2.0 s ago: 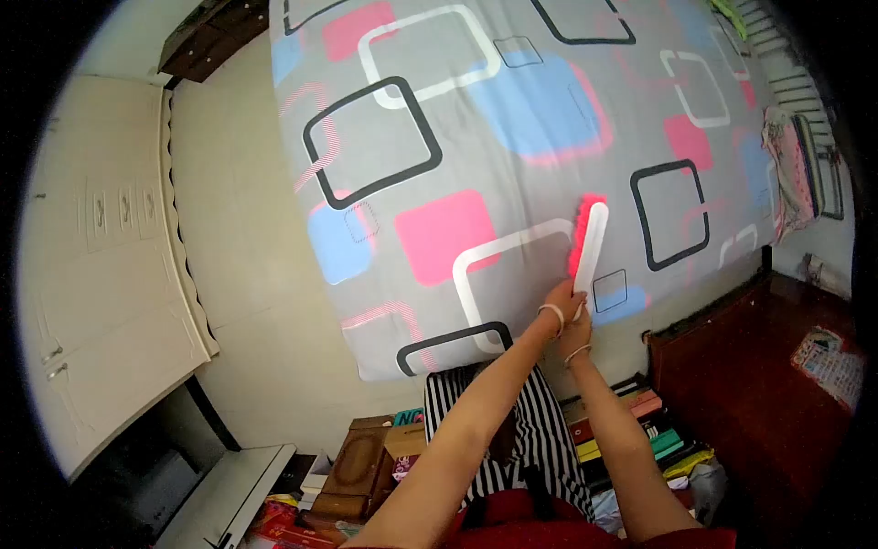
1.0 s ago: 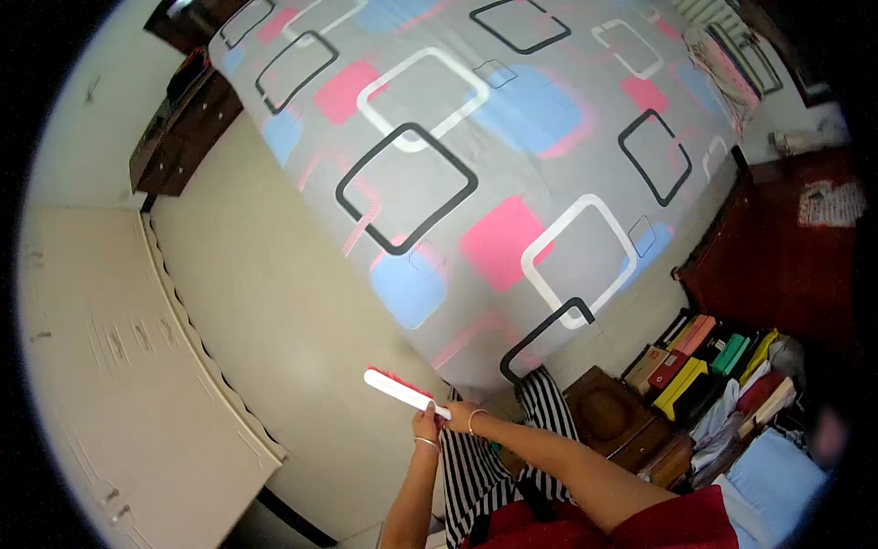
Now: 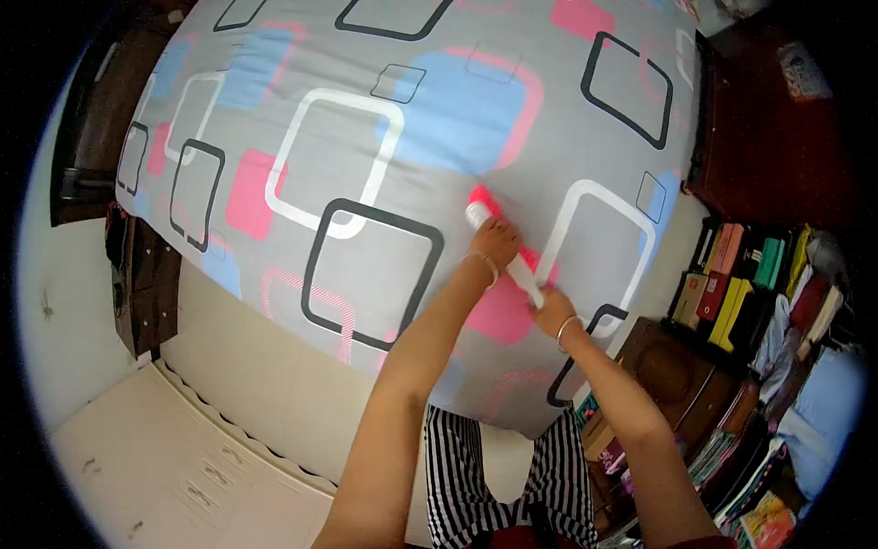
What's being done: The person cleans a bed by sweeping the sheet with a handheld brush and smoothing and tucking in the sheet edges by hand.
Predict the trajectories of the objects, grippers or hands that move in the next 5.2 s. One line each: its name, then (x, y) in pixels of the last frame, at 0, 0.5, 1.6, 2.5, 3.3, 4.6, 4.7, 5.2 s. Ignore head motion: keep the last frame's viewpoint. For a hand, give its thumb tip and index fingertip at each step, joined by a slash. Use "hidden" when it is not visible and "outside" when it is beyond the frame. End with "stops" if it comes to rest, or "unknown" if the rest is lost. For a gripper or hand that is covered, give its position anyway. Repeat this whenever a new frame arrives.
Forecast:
white brush with pink bristles: (503, 247) (388, 397) (336, 312) (346, 122) (295, 235) (316, 72) (313, 76) (224, 215)
left hand: (506, 251)/(512, 242) (380, 403)/(384, 389) (329, 314)/(335, 303) (331, 113)/(347, 103) (281, 235)/(292, 219) (306, 68)/(315, 60) (304, 71)/(313, 63) (216, 210)/(223, 199)
right hand: (528, 304)/(533, 291) (438, 423)/(439, 412) (392, 350)/(394, 346) (371, 177)/(386, 171) (327, 286)/(332, 283) (326, 96)/(336, 81) (321, 102)/(331, 85) (233, 245)/(238, 223)

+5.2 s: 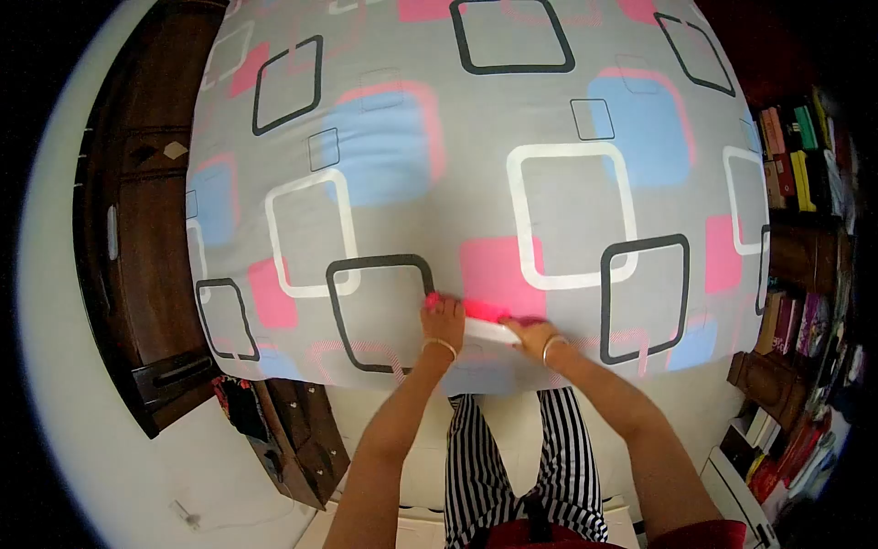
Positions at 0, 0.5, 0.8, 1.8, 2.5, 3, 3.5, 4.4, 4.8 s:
white brush with pink bristles: (475, 321) (425, 419) (383, 214) (386, 376) (316, 318) (321, 198) (308, 358) (257, 338) (226, 341)
left hand: (455, 321)/(455, 306) (403, 421)/(407, 404) (352, 214)/(357, 204) (365, 369)/(368, 360) (298, 311)/(302, 301) (336, 212)/(340, 199) (313, 359)/(311, 348) (260, 344)/(258, 339) (222, 342)/(220, 332)
right hand: (515, 344)/(504, 320) (456, 436)/(446, 416) (439, 242)/(419, 212) (431, 401)/(418, 379) (352, 350)/(345, 320) (345, 233)/(342, 205) (332, 369)/(324, 358) (288, 349)/(293, 346) (257, 341)/(247, 331)

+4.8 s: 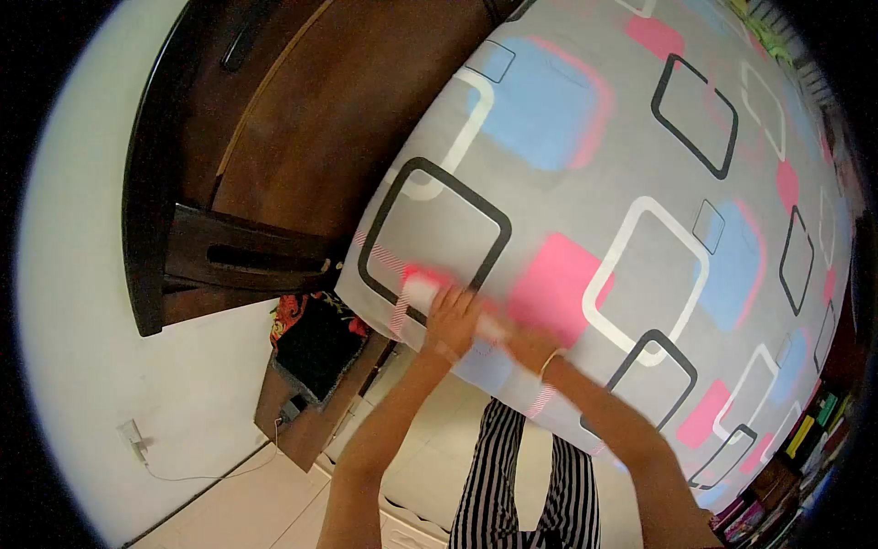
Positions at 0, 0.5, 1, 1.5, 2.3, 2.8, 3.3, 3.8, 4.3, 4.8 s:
white brush with pink bristles: (453, 303) (407, 256) (471, 335) (528, 453) (559, 424) (561, 426) (494, 438) (404, 330) (416, 363) (530, 371)
gray patterned bed sheet: (658, 220) (658, 220) (658, 220) (658, 220) (658, 220) (658, 220) (658, 220) (588, 291) (599, 299) (673, 241)
left hand: (469, 314)/(479, 299) (409, 272)/(418, 257) (481, 340)/(487, 328) (531, 458)/(539, 446) (570, 432)/(573, 426) (573, 431)/(573, 427) (498, 443)/(500, 431) (364, 327)/(369, 320) (351, 305)/(351, 296) (513, 374)/(527, 359)
right hand: (510, 340)/(496, 313) (454, 300)/(437, 276) (531, 351)/(504, 337) (575, 463)/(552, 452) (594, 452)/(586, 433) (597, 453)/(603, 437) (528, 459)/(538, 445) (435, 369)/(452, 362) (450, 390)/(467, 378) (571, 391)/(575, 377)

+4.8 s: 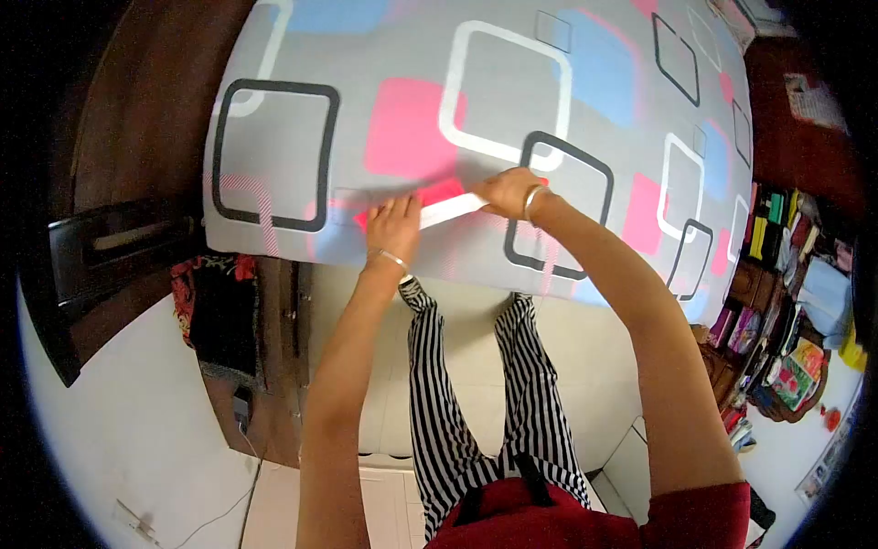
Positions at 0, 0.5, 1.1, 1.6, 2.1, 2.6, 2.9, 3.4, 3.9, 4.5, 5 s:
white brush with pink bristles: (427, 207) (542, 310) (587, 265) (628, 273) (665, 373) (715, 382) (720, 383) (733, 406) (743, 400) (761, 379) (754, 368)
left hand: (410, 221)/(416, 195) (538, 319)/(541, 304) (590, 270)/(596, 256) (631, 276)/(641, 262) (665, 374)/(665, 364) (735, 377)/(744, 366) (742, 382)/(754, 367) (750, 404)/(758, 396) (758, 398)/(764, 393) (774, 377)/(774, 368) (765, 369)/(764, 368)
right hand: (483, 209)/(480, 194) (577, 320)/(573, 305) (622, 285)/(616, 279) (656, 293)/(655, 284) (681, 391)/(676, 385) (715, 414)/(714, 410) (712, 419)/(711, 417) (726, 434)/(725, 431) (737, 426)/(734, 425) (759, 401)/(759, 398) (750, 388)/(752, 385)

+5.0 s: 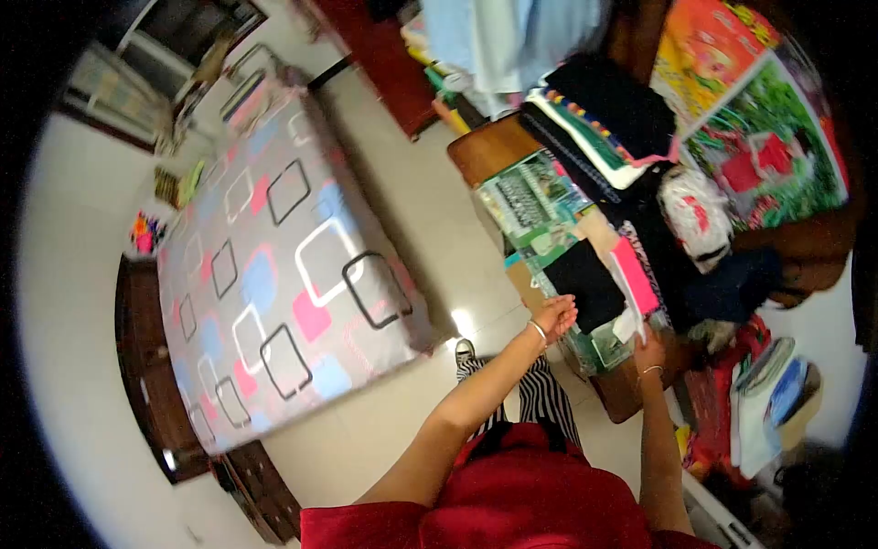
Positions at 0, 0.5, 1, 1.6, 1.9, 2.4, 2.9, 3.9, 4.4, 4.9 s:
gray patterned bed sheet: (261, 268) (261, 268) (261, 268) (226, 282) (249, 293) (254, 300) (246, 302) (237, 295) (245, 287) (248, 290)
left hand: (568, 298)/(571, 298) (422, 365)/(427, 371) (358, 416)/(365, 417) (358, 401)/(362, 401) (345, 383)/(351, 383) (340, 382)/(351, 385) (335, 380)/(343, 383) (309, 394)/(322, 394) (309, 399)/(321, 397) (312, 397)/(315, 399)
right hand: (638, 336)/(645, 322) (517, 344)/(514, 335) (429, 382)/(429, 376) (396, 351)/(411, 336) (398, 347)/(409, 333) (391, 345)/(408, 335) (348, 342)/(363, 332) (364, 372)/(369, 377) (361, 373)/(362, 378) (325, 363)/(328, 363)

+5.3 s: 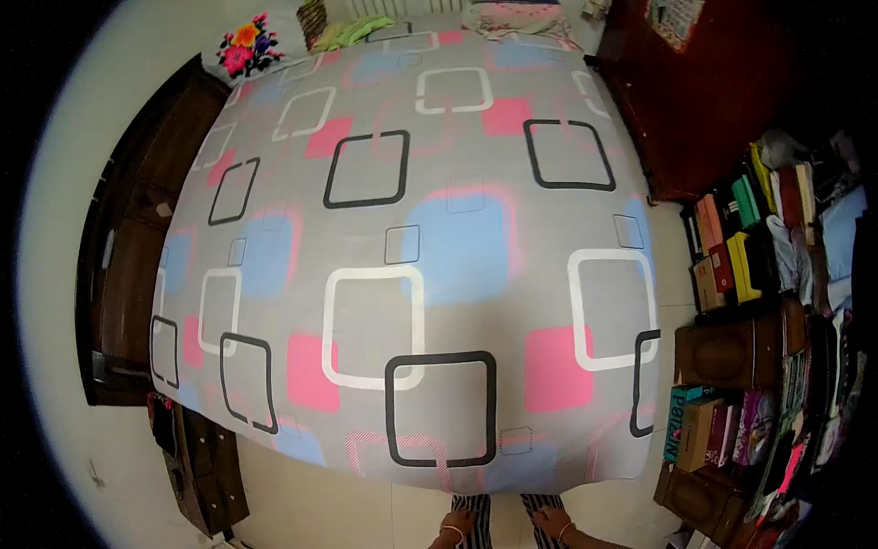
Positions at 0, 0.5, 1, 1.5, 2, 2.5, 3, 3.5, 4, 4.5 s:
gray patterned bed sheet: (391, 220) (391, 220) (391, 220) (391, 220) (391, 220) (391, 220) (445, 260) (420, 264) (396, 190) (396, 190)
left hand: (474, 516)/(466, 514) (479, 516)/(482, 497) outside outside outside (556, 504)/(557, 502) (547, 483)/(550, 485) (540, 486)/(541, 492) outside outside
right hand: (535, 518)/(539, 517) (572, 522)/(571, 502) (606, 512)/(600, 503) outside outside (635, 473)/(631, 475) (646, 468)/(639, 467) (635, 476)/(629, 481) (564, 543)/(565, 548) outside

